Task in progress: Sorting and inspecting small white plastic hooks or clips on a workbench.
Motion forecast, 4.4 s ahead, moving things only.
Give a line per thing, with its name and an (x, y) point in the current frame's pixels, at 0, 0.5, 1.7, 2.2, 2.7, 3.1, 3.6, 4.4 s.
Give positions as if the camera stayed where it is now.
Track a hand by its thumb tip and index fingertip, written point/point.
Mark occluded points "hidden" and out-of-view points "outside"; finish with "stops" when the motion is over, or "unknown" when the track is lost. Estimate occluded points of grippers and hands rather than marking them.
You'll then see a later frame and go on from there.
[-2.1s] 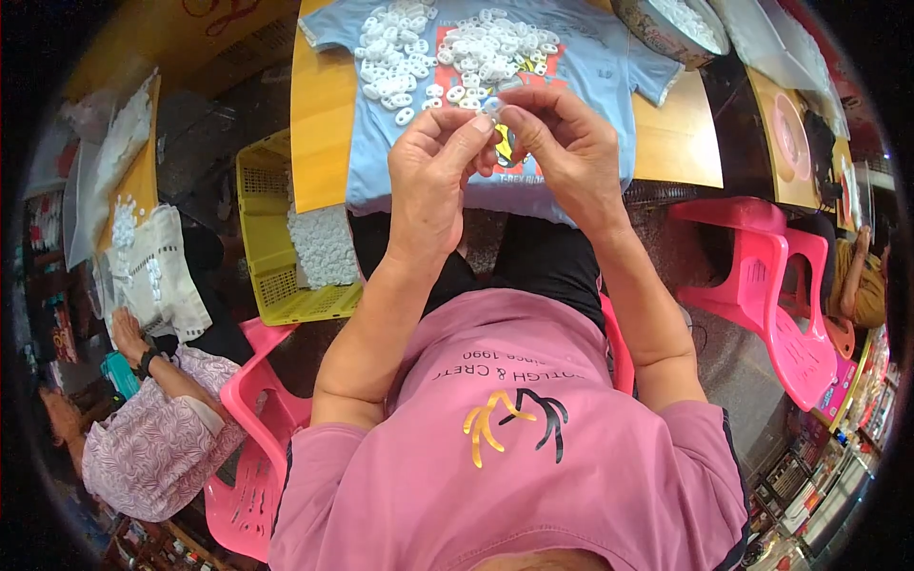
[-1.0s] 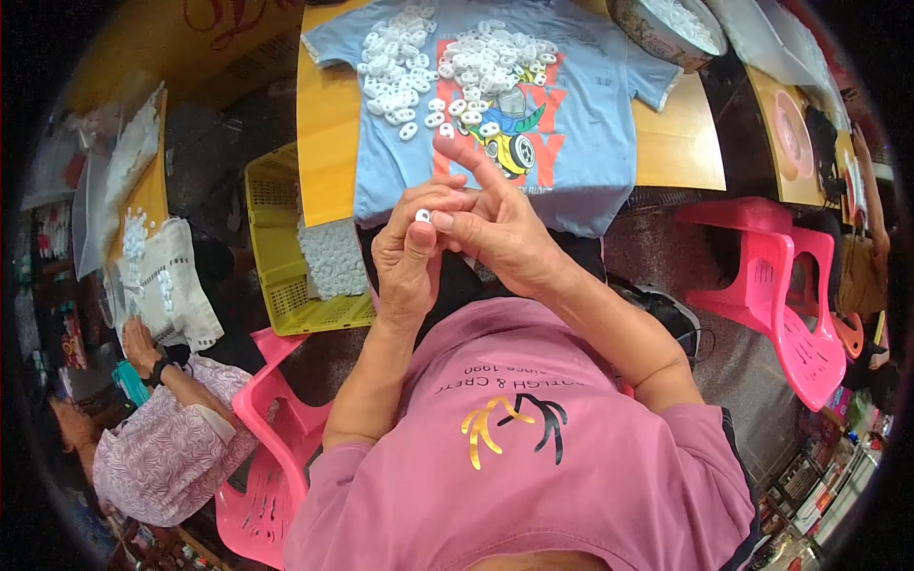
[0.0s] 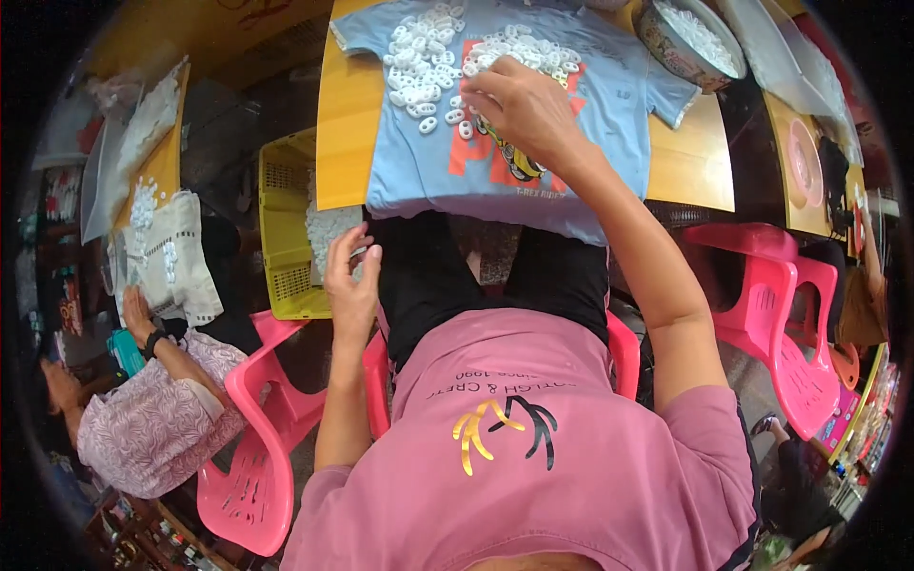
white plastic clip base: hidden hidden (494, 113) (512, 117) (516, 126) (531, 142) (511, 151) (517, 150)
left hand: (374, 248)/(363, 225) (393, 257)/(390, 237) (487, 113)/(487, 102) (497, 127)/(496, 111) (510, 136)/(508, 125) (524, 158)/(527, 141) (509, 159)/(507, 154) (517, 157)/(515, 154)
right hand: (473, 94)/(474, 87) (469, 95)/(461, 86) (502, 119)/(500, 107) (529, 117)/(519, 111) (530, 137)/(524, 131) (544, 149)/(536, 143) (620, 139)/(623, 132) (620, 135)/(623, 128)

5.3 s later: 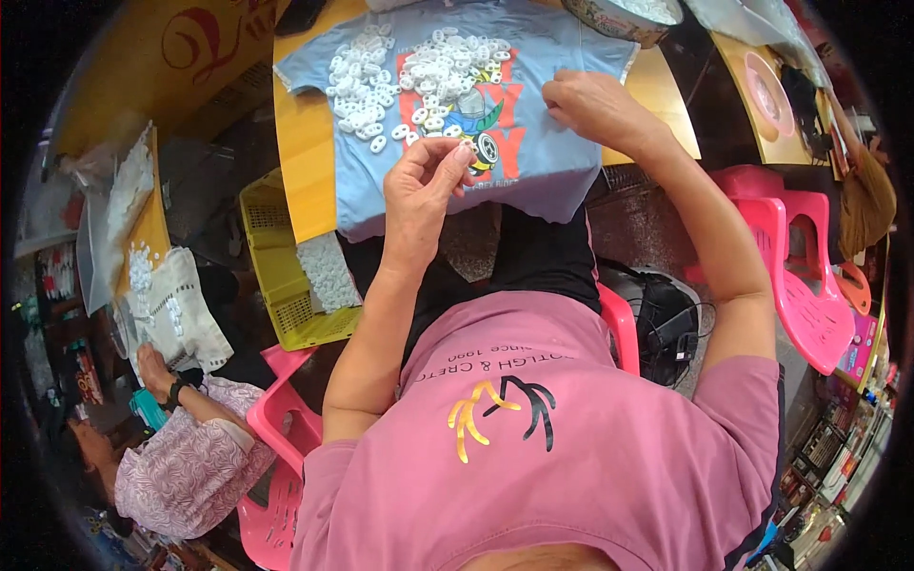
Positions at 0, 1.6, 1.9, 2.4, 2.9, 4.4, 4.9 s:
white plastic clip base: (467, 144) (494, 127) (490, 129) (479, 137) (483, 165) (414, 173) (400, 178)
left hand: (463, 150)/(467, 148) (493, 134)/(492, 134) (491, 136)/(490, 139) (473, 138)/(479, 142) (478, 169)/(480, 173) (412, 178)/(417, 177) (395, 181)/(402, 182)
right hand: (557, 107)/(562, 100) (516, 120)/(502, 121) (507, 128)/(502, 126) (504, 133)/(502, 130) (507, 166)/(507, 153) (451, 139)/(442, 132) (449, 128)/(433, 122)

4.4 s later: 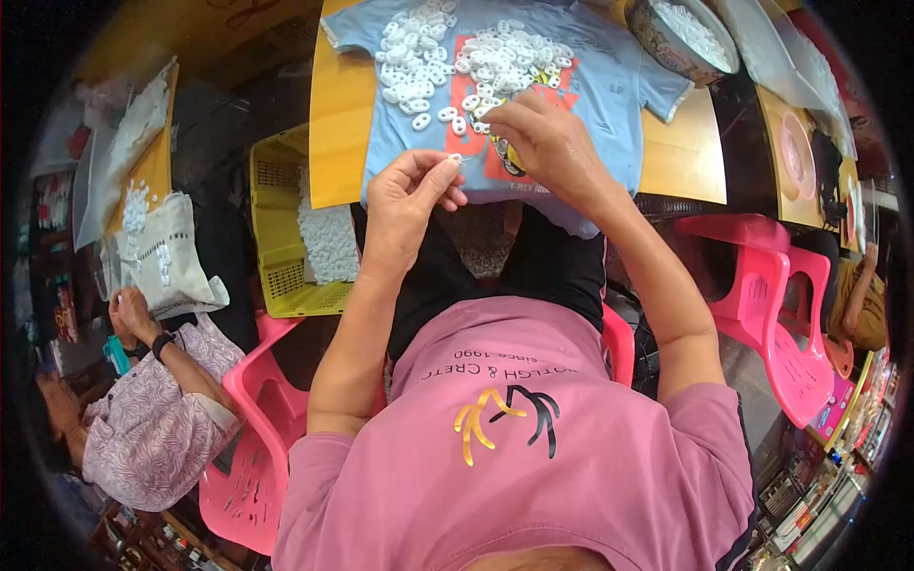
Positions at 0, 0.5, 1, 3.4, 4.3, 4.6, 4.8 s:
white plastic clip base: (456, 158) (440, 161) (451, 156) (506, 136) stops
white plastic clip cover: hidden hidden (496, 126) (524, 132) (527, 128) (519, 129) (516, 127)
left hand: (454, 164)/(457, 164) (434, 163)/(440, 166) (447, 161)/(451, 162) (497, 138)/(500, 137) (495, 145)/(498, 141) stops
right hand: (499, 133)/(491, 123) (497, 121)/(483, 112) (512, 127)/(510, 114) (541, 134)/(524, 116) (539, 140)/(530, 117) (532, 141)/(525, 118) (530, 142)/(523, 119)

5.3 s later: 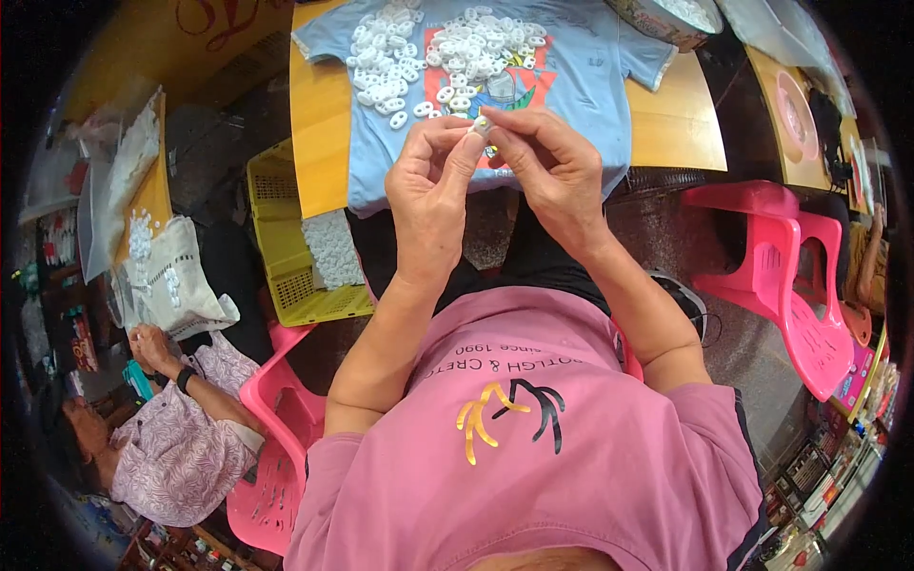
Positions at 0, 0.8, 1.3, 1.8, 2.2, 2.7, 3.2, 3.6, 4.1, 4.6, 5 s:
white plastic clip base: (478, 130) (414, 213) (343, 240) hidden hidden hidden hidden hidden hidden hidden hidden
white plastic clip cover: (481, 124) (414, 212) (343, 240) hidden hidden hidden hidden hidden hidden hidden hidden
white plastic clip base: hidden hidden hidden (458, 119) (475, 108) (490, 133) (515, 138) (520, 130) (516, 130) (514, 127) (507, 130)
left hand: (475, 137)/(474, 136) (412, 223)/(446, 197) (348, 246)/(362, 227) (334, 245)/(333, 238) (425, 161)/(427, 148) (486, 148)/(486, 123) (508, 145)/(507, 134) (516, 134)/(516, 129) (512, 134)/(511, 132) (509, 134)/(509, 133) (503, 136)/(505, 135)
right hand: (497, 137)/(486, 112) (434, 209)/(430, 148) (433, 195)/(421, 168) (467, 122)/(472, 113) (477, 106)/(479, 114) (507, 123)/(497, 132) (540, 145)/(530, 148) (616, 78)/(616, 69) (593, 62)/(595, 56) (590, 64)/(581, 51) (572, 88)/(576, 81)

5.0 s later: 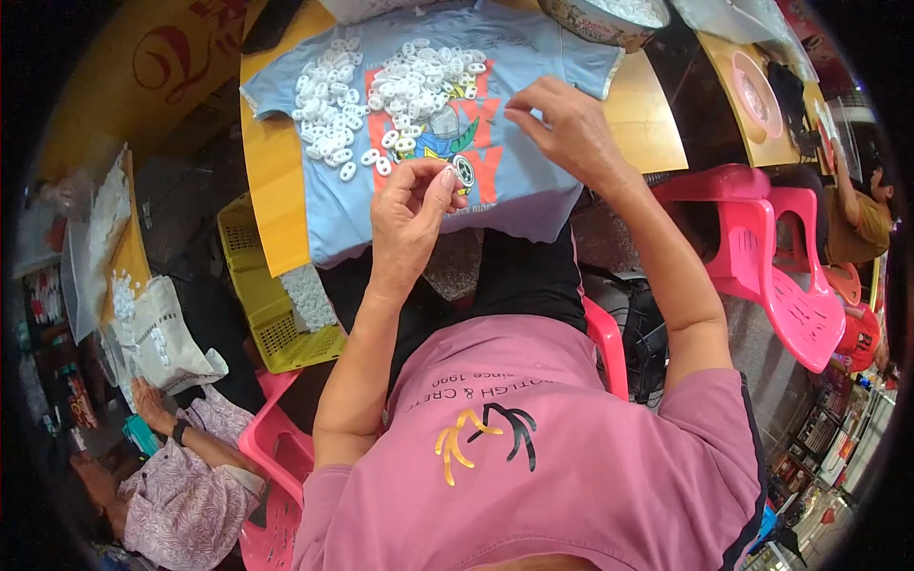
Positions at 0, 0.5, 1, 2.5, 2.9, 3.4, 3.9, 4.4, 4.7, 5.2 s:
white plastic clip base: (453, 168) (445, 175) (449, 151) (464, 157) (453, 155) (456, 178) (437, 200) (371, 233) (385, 228) (382, 215)
left hand: (449, 175)/(452, 173) (441, 178)/(445, 176) (445, 156)/(451, 154) (466, 165)/(466, 163) (454, 161)/(457, 162) (453, 183)/(456, 186) (434, 205)/(438, 209) (367, 238)/(372, 234) (378, 232)/(383, 230) (376, 221)/(382, 217)
right hand: (516, 112)/(520, 104) (496, 129)/(502, 120) (518, 107)/(500, 99) (480, 147)/(478, 148) (471, 145)/(467, 150) (479, 178)/(481, 170) (451, 198)/(454, 195) (492, 137)/(491, 127) (420, 145)/(424, 134) (411, 152)/(409, 132)

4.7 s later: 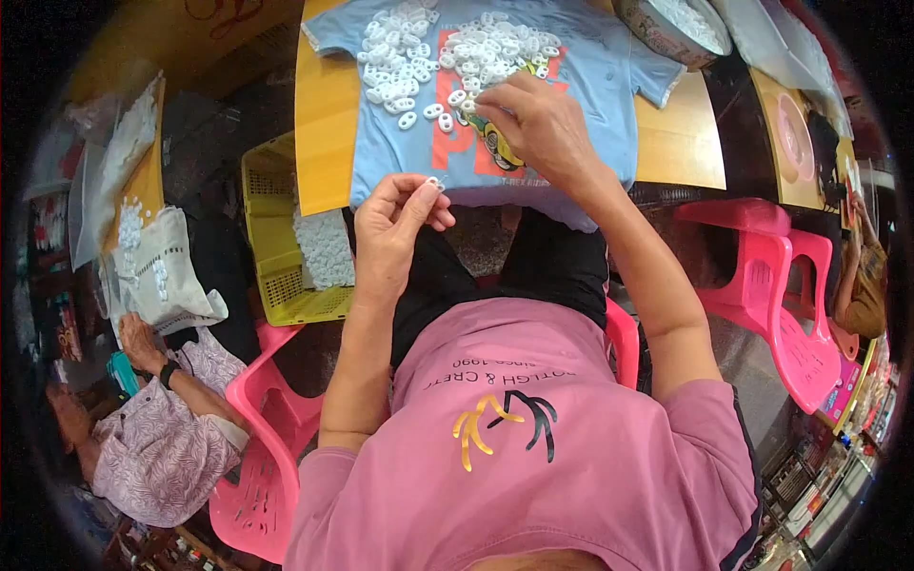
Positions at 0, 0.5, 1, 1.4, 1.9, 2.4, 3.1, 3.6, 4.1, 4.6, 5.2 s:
white plastic clip base: (436, 184) (436, 170) (477, 131) (496, 137) (510, 133) (513, 135) (509, 141) (504, 137) stops
white plastic clip cover: hidden hidden (505, 119) (520, 124) (528, 125) (535, 124) (526, 126) (523, 121) (523, 120) (519, 122) (512, 126)
left hand: (428, 186)/(432, 186) (430, 174)/(435, 172) (473, 138)/(479, 132) (490, 144)/(495, 138) (504, 139)/(507, 139) (510, 141)/(508, 140) (506, 145)/(502, 148) (503, 141)/(500, 145) stops
right hand: (485, 110)/(490, 101) (475, 115)/(476, 96) (523, 130)/(502, 106) (527, 133)/(514, 110) (548, 127)/(519, 105) (554, 123)/(535, 108) (540, 130)/(532, 114) (539, 125)/(526, 113) (540, 123)/(523, 110) (535, 127)/(523, 113) (526, 131)/(519, 115)

